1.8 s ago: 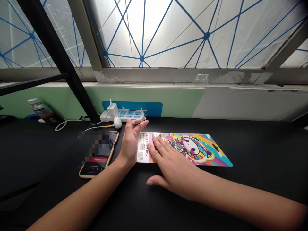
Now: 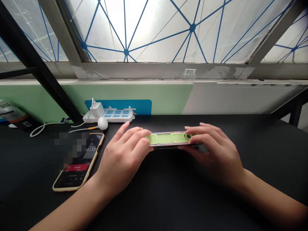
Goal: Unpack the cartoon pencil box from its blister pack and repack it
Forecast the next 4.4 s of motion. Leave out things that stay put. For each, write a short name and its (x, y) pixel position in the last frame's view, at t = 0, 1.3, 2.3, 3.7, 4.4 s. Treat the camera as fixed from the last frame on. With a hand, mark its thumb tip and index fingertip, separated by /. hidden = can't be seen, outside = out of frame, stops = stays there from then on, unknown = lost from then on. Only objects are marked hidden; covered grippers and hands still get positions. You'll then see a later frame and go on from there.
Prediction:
colorful cartoon backing card: (167, 146) (163, 166) (161, 131) (163, 141) (160, 145)
green cartoon pencil box: (165, 138) (159, 150) (157, 147) (160, 155) hidden
clear plastic blister tray: (166, 142) (161, 152) (159, 144) hidden hidden
left hand: (149, 145)/(149, 148) (151, 163)/(153, 140) (152, 154)/(146, 123) (151, 156)/(148, 149) (158, 164)/(150, 134)
right hand: (183, 144)/(189, 144) (172, 167)/(165, 145) (174, 156)/(171, 132) (173, 157)/(169, 149) (167, 172)/(157, 148)

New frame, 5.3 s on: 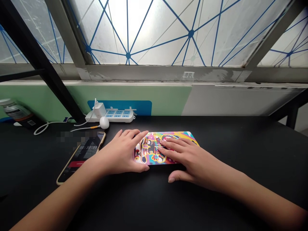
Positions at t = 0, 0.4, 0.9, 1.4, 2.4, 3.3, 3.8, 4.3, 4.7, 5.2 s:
colorful cartoon backing card: (161, 148) (169, 147) (174, 144) (181, 145) (190, 144) (211, 140) (169, 176) (160, 173) (157, 169) (157, 169)
green cartoon pencil box: hidden hidden hidden hidden (144, 143) (137, 138) (145, 138) stops
clear plastic blister tray: hidden hidden hidden hidden (143, 145) (141, 140) (145, 136) (150, 138) stops
left hand: (144, 165)/(149, 133) (145, 166)/(148, 133) (149, 164)/(151, 132) (153, 166)/(153, 134) (151, 157)/(151, 136) (145, 150)/(142, 131) (144, 138)/(147, 132) (144, 142)/(145, 134) (148, 148)/(145, 132) (150, 152)/(147, 133)
right hand: (168, 181)/(159, 149) (186, 174)/(173, 153) (158, 181)/(152, 146) (170, 183)/(157, 149) (165, 161)/(160, 146) (190, 142)/(177, 135) (156, 224)/(132, 204) (118, 197)/(118, 174) (125, 205)/(118, 177) (124, 194)/(124, 175)

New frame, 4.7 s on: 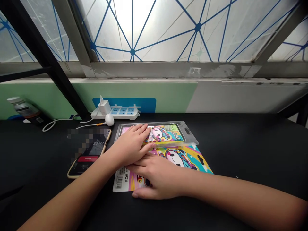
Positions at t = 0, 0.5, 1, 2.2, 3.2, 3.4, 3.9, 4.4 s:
green cartoon pencil box: (152, 135) (152, 135) (152, 135) (151, 133) (168, 171) (170, 171) (176, 179) (167, 169)
left hand: (154, 144)/(151, 129) (156, 148)/(152, 130) (151, 140)/(151, 129) (139, 137)/(141, 126) (133, 188)/(129, 156) (132, 188)/(129, 155) (131, 193)/(126, 155) (125, 177)/(125, 160)
right hand: (134, 199)/(126, 172) (132, 188)/(131, 170) (134, 172)/(142, 170) (171, 136)/(170, 131) (196, 182)/(190, 158) (199, 179)/(192, 155) (211, 147)/(206, 158) (202, 183)/(190, 155)

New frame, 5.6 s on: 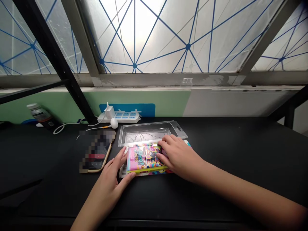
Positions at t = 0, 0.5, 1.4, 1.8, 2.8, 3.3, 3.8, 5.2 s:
colorful cartoon backing card: (156, 172) (156, 172) (156, 172) (156, 172) (156, 172) (158, 159) (158, 158) (197, 147)
green cartoon pencil box: (155, 158) (156, 158) (161, 160) (162, 158) (150, 135) (153, 132) (149, 131) (149, 140)
clear plastic blister tray: (151, 133) (151, 133) (151, 133) (151, 133) (151, 133) (156, 129) (156, 125) (154, 136)
left hand: (131, 169)/(126, 147) (130, 169)/(125, 145) (130, 167)/(126, 148) (122, 166)/(123, 145) (139, 150)/(136, 137) (160, 137)/(154, 126) (157, 136)/(153, 125) (158, 143)/(155, 135)
right hand: (157, 154)/(159, 149) (149, 149)/(155, 148) (203, 202)/(188, 146) (193, 167)/(188, 143) (170, 136)/(165, 130) (160, 176)/(153, 150) (160, 171)/(158, 144) (169, 175)/(162, 140)

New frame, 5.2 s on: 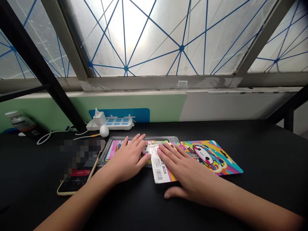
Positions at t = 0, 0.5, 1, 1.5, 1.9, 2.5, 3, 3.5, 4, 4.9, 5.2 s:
colorful cartoon backing card: (195, 160) (202, 149) (202, 150) (201, 150) (201, 151) (201, 150) (204, 157) (195, 157) (199, 155) (170, 155) (162, 153)
green cartoon pencil box: (141, 151) (136, 153) (131, 155) (132, 155) (132, 155) (133, 155) (138, 158) (134, 157) (146, 158) hidden hidden
clear plastic blister tray: (141, 151) (138, 154) (135, 156) (135, 156) (135, 156) (136, 156) (140, 160) (136, 159) (147, 160) hidden hidden
right hand: (162, 196)/(155, 151) (181, 162)/(171, 143) (181, 165)/(170, 145) (174, 172)/(168, 145) (179, 166)/(168, 146) (185, 157)/(167, 147) (184, 166)/(165, 151) (157, 177)/(149, 155) (163, 181)/(158, 150) (120, 201)/(130, 152) (148, 162)/(146, 150)

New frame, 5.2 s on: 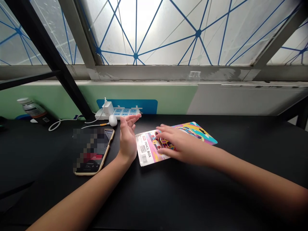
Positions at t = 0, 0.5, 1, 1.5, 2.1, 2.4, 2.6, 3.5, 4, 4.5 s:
colorful cartoon backing card: (174, 142) (174, 146) (174, 146) (176, 139) (173, 147) (170, 158) (173, 160) (171, 159) (176, 128) (175, 137)
green cartoon pencil box: hidden hidden hidden hidden (174, 138) (169, 142) (169, 144) (169, 144) (174, 143) (173, 146)
clear plastic blister tray: hidden hidden hidden hidden (174, 136) (171, 144) (171, 146) (170, 145) (175, 141) (174, 147)
left hand: (120, 116)/(137, 117) (144, 136)/(144, 121) (146, 132)/(142, 121) (141, 118)/(145, 121) (154, 128)/(151, 138) (165, 149)/(162, 140) (163, 157)/(163, 136) (161, 156)/(165, 128) (165, 143)/(162, 117) (159, 148)/(162, 140)
right hand: (160, 150)/(157, 140) (185, 136)/(187, 133) (186, 135)/(190, 134) (189, 136)/(204, 131) (196, 146)/(192, 137) (188, 153)/(180, 144) (184, 158)/(176, 146) (184, 158)/(178, 134) (188, 155)/(186, 128) (187, 148)/(182, 141)

